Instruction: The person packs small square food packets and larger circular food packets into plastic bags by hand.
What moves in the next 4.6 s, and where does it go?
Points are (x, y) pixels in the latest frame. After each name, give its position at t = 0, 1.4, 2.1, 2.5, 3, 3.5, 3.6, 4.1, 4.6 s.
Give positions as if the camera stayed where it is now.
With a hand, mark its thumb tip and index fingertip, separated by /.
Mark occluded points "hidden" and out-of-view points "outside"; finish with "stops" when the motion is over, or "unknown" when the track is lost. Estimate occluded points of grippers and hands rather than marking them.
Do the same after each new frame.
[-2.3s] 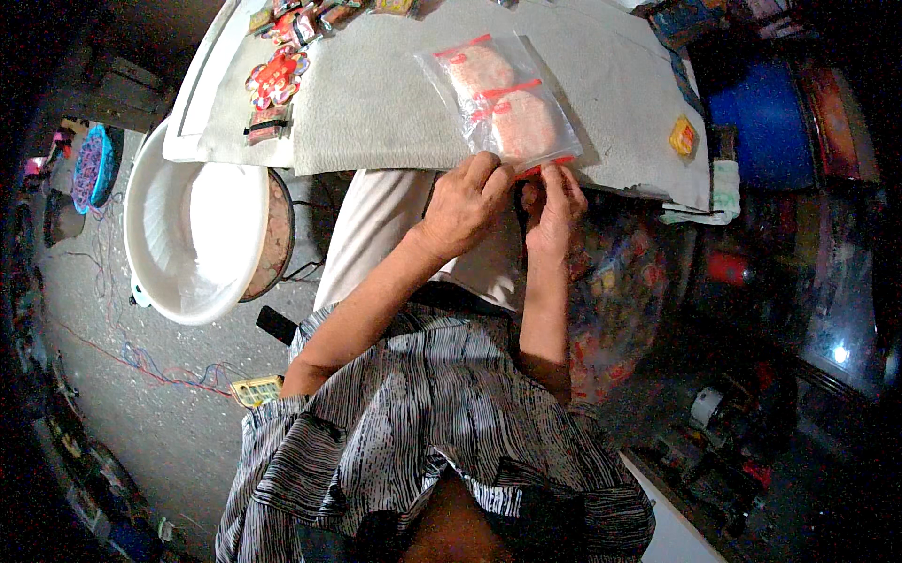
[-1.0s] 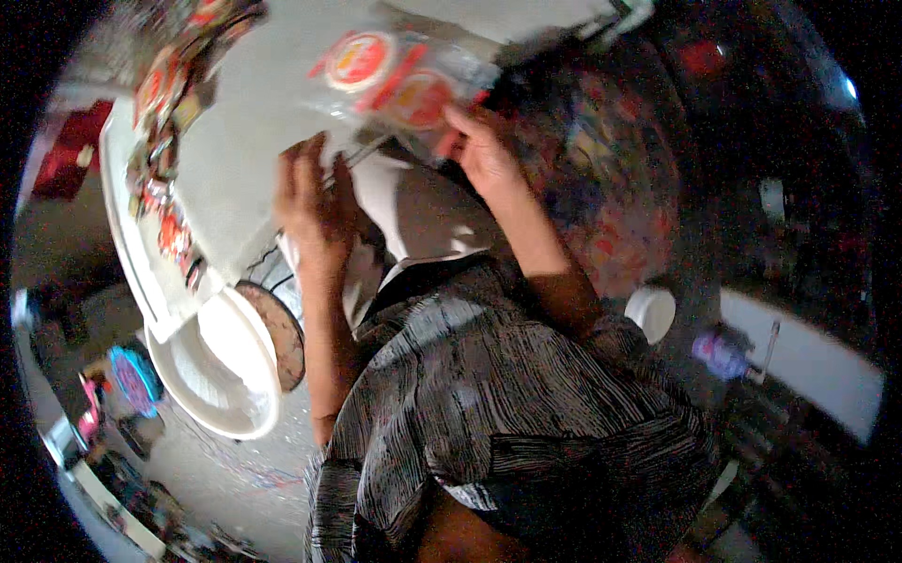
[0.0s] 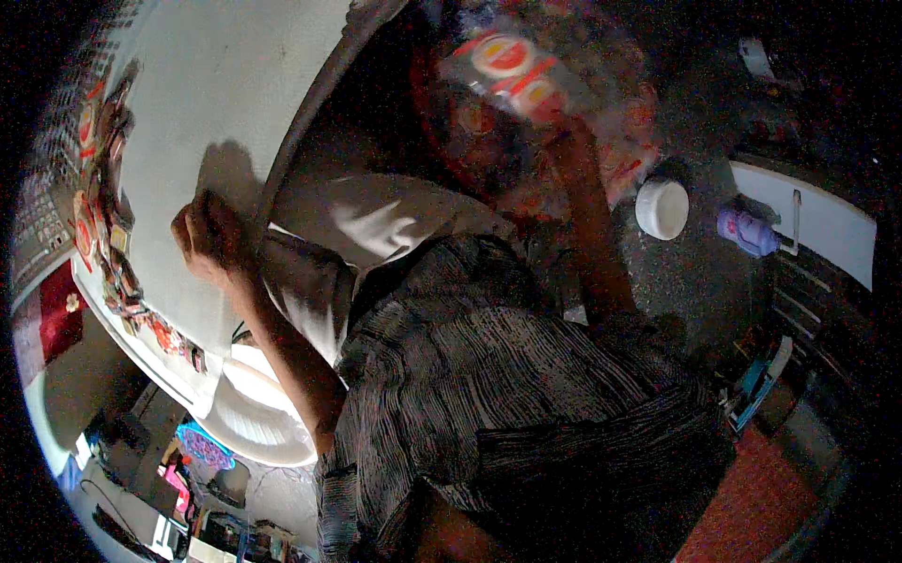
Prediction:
clear plastic bag with two round cracker packets: (516, 76) (561, 30) (550, 28) (543, 26) stops
left hand: (213, 203)/(206, 195) (217, 202)/(210, 197) (241, 199)/(220, 190) (245, 188)/(222, 174) (250, 372)/(246, 372) (279, 341)/(279, 352) (279, 337)/(281, 349) (275, 356)/(280, 358) (255, 396)/(254, 394)
right hand: (560, 114)/(548, 109) (593, 54)/(586, 51) (493, 21)/(489, 13) (230, 84)/(212, 61) (233, 93)/(215, 71) (236, 83)/(219, 62) (240, 79)/(223, 59) (214, 336)/(177, 308) (505, 288)/(418, 175)

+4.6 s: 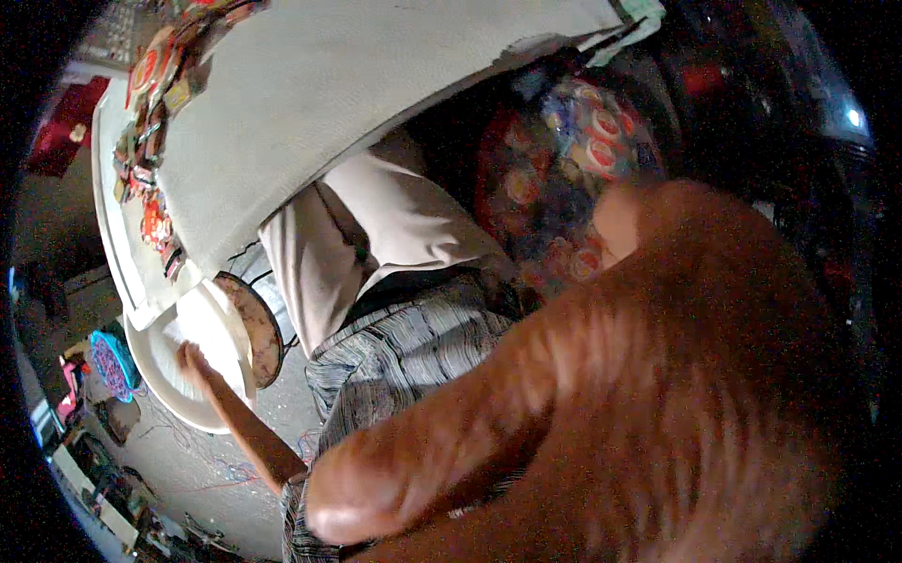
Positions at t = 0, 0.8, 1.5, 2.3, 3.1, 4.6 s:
clear plastic bag: hidden (159, 166) (231, 132) (240, 124) (236, 122) (232, 130)
green and white towel: (634, 25) (634, 25) (634, 25) (647, 34) (641, 21) outside
left hand: (192, 340)/(190, 337) (204, 209)/(198, 201) (275, 155)/(274, 145) (285, 151)/(282, 139) (282, 147)/(281, 140) (281, 155)/(278, 148)
right hand: (595, 278)/(575, 185) (663, 402)/(678, 290) (657, 80)/(689, 89) (676, 19)/(685, 23) (674, 29)/(674, 32) (709, 14)/(723, 26)

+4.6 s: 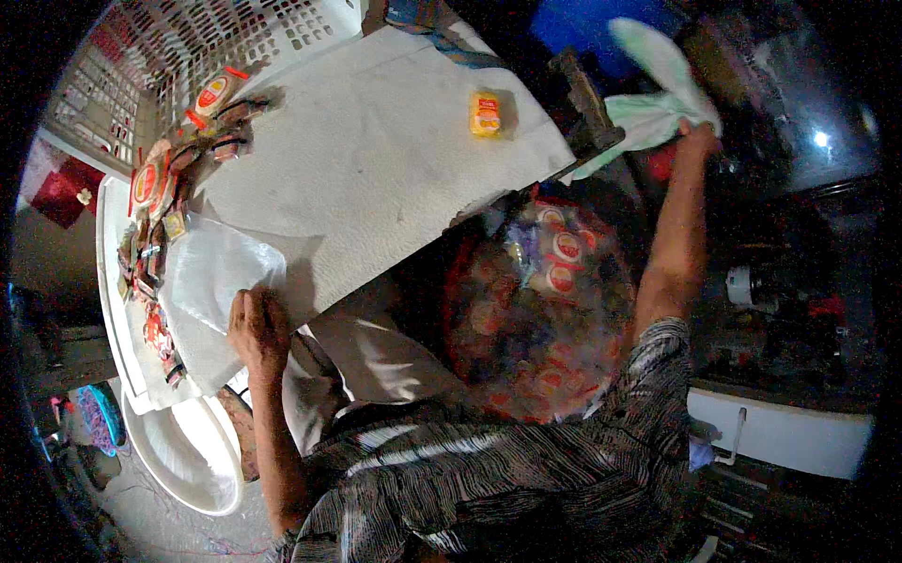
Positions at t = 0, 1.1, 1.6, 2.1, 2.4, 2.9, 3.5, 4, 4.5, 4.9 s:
clear plastic bag: (225, 272) (233, 269) (244, 277) (229, 284) (231, 280) (234, 273) (235, 274) (231, 269) (234, 258) (244, 262)
green and white towel: (660, 96) (492, 493) (509, 479) (454, 529) (530, 444) (529, 431) (738, 65) (599, 138) (577, 141) (577, 141)
small yellow square packet: (485, 114) (485, 114) (485, 114) (485, 114) (485, 114) (485, 114) (485, 114) (485, 114) (485, 114) (423, 77)
left hand: (269, 301)/(266, 294) (275, 294)/(270, 284) (273, 291)/(270, 283) (278, 288)/(273, 278) (278, 289)/(268, 282) (289, 293)/(279, 287) (282, 294)/(275, 292) (291, 299)/(279, 290) (304, 294)/(290, 279) (307, 301)/(293, 288)
right hand: (671, 112)/(685, 120) (589, 185)/(597, 169) (482, 269)/(490, 249) (366, 361)/(369, 344) (415, 325)/(418, 309) (509, 244)/(509, 228) (630, 198)/(625, 188) (582, 171)/(574, 168) (535, 125)/(558, 106) (430, 82)/(444, 72)

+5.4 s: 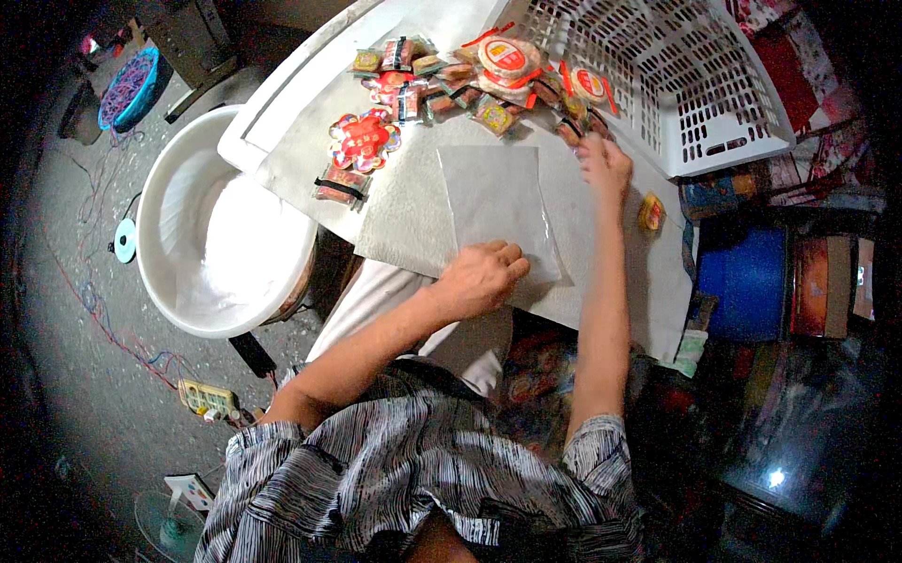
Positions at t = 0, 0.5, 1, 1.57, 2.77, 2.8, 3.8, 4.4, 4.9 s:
clear plastic bag: (496, 208) (497, 207) (478, 205) (495, 225) (528, 233) (521, 229) (533, 239) (523, 221) (528, 226)
round cracker packet with red label: (505, 58) (519, 105) (595, 267) (591, 319) (539, 264) (534, 261) (537, 231) (525, 191) (524, 194)
left hand: (503, 285)/(510, 269) (512, 285)/(515, 269) (512, 274)/(519, 259) (536, 273)/(530, 268) (537, 314)/(547, 293) (535, 312)/(545, 290) (493, 304)/(504, 288) (498, 296)/(503, 286) (502, 301)/(515, 264)
right hand: (586, 134)/(582, 144) (548, 122)/(546, 132) (610, 298)/(606, 300) (577, 348)/(570, 348) (544, 323)/(530, 312) (549, 323)/(534, 310) (580, 313)/(540, 271) (586, 273)/(537, 228) (582, 313)/(568, 287)

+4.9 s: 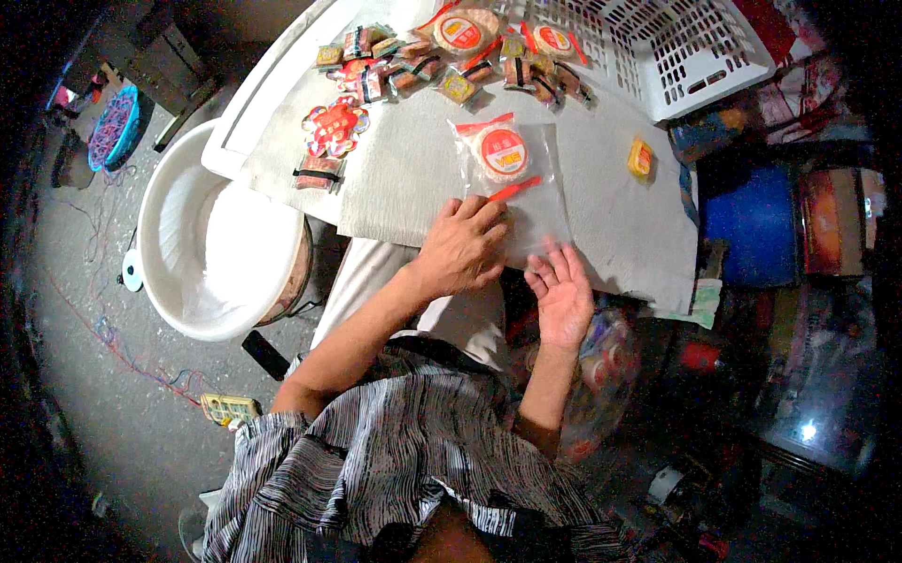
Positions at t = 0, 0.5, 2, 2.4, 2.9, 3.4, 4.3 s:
clear plastic bag: (510, 186) (505, 184) (507, 184) (514, 189) (504, 194) (504, 195) (494, 213)
round cracker packet with red label: (500, 152) (500, 152) (500, 152) (499, 158) (491, 159) (485, 157) (470, 177)
round cracker packet with red label: (459, 32) (459, 32) (562, 296) (545, 281) (527, 244) (521, 238) (504, 231)
left hand: (496, 266)/(503, 226) (496, 271)/(499, 234) (500, 259)/(498, 250) (501, 258)/(505, 249) (503, 263)/(508, 256) (500, 264)/(506, 256) (501, 287)/(518, 279)
right hand: (580, 267)/(564, 244) (526, 122)/(535, 113) (545, 322)/(582, 277) (536, 307)/(563, 263) (515, 265)/(556, 239) (534, 272)/(532, 270) (512, 255)/(505, 258)

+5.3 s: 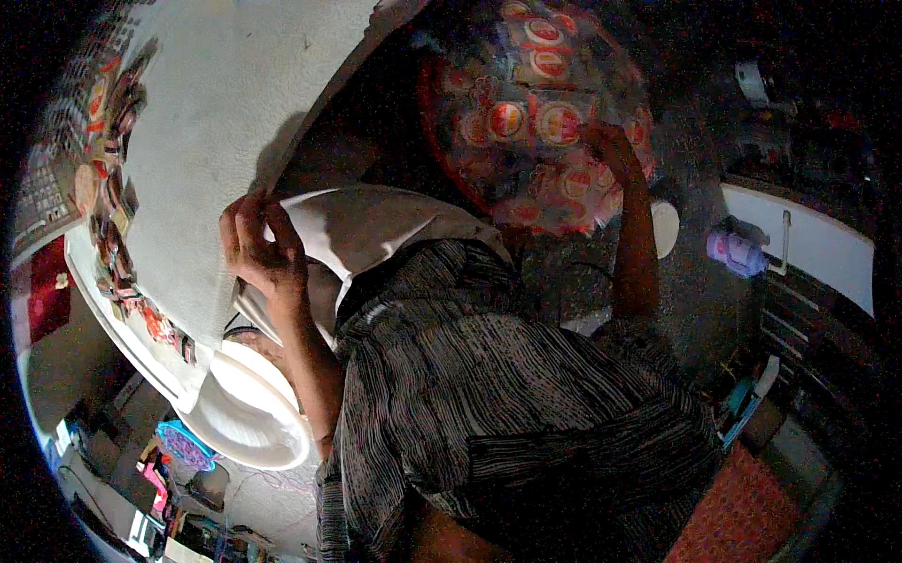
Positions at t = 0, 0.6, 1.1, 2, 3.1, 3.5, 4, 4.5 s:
clear plastic bag: (536, 122) (539, 125) hidden hidden hidden (446, 224) stops
round cracker packet with red label: (507, 120) (519, 125) hidden hidden hidden (424, 221) stops
round cracker packet with red label: (560, 124) (568, 126) hidden hidden hidden (471, 229) stops
clear plastic bag: hidden hidden hidden (294, 380) (207, 247) (227, 216) (212, 238) (207, 253)
left hand: (266, 201)/(261, 192) (287, 195)/(282, 184) (295, 237)/(279, 230) (295, 374)/(283, 383) (234, 275)/(211, 270) (230, 259)/(193, 258) (267, 252)/(251, 257) (265, 235)/(243, 240)
right hand: (582, 129)/(580, 138) (526, 130)/(533, 131) (514, 109)/(524, 102) (421, 126)/(416, 112) (244, 219)/(244, 213) (273, 181)/(282, 184) (273, 188)/(279, 187) (265, 197)/(268, 196)

